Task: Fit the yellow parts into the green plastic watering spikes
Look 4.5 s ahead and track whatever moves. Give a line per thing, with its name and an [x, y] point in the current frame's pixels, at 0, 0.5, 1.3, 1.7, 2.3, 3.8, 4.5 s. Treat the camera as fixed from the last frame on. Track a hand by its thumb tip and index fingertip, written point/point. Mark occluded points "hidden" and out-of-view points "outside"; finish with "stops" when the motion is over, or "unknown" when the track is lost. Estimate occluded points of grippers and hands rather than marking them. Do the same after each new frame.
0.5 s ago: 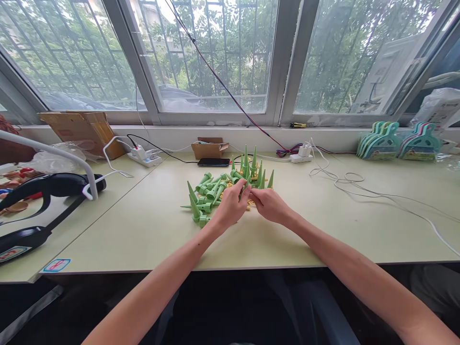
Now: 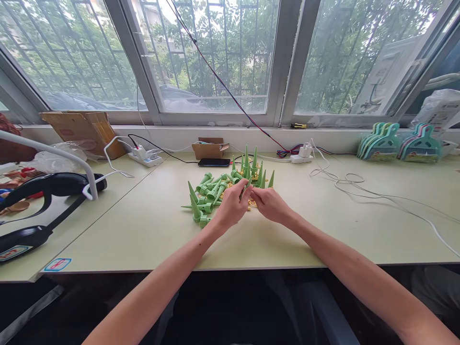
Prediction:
green plastic watering spike: [244, 191] [242, 190] [245, 189] [249, 188] [250, 187] [248, 183] [249, 179]
left hand: [252, 187]/[248, 195] [251, 186]/[244, 196] [252, 189]/[249, 195] [252, 193]/[255, 191] [252, 194]/[256, 192] [252, 190]/[253, 184] [252, 185]/[245, 194]

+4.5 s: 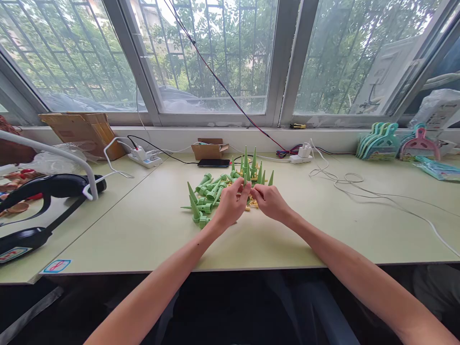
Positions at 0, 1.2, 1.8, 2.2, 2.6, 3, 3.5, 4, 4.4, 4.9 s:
green plastic watering spike: [248, 179] [248, 189] stops
left hand: [251, 185]/[244, 195] [254, 196]/[254, 189] [253, 186]/[253, 194] [256, 192]/[255, 189] [256, 193]/[255, 188] stops

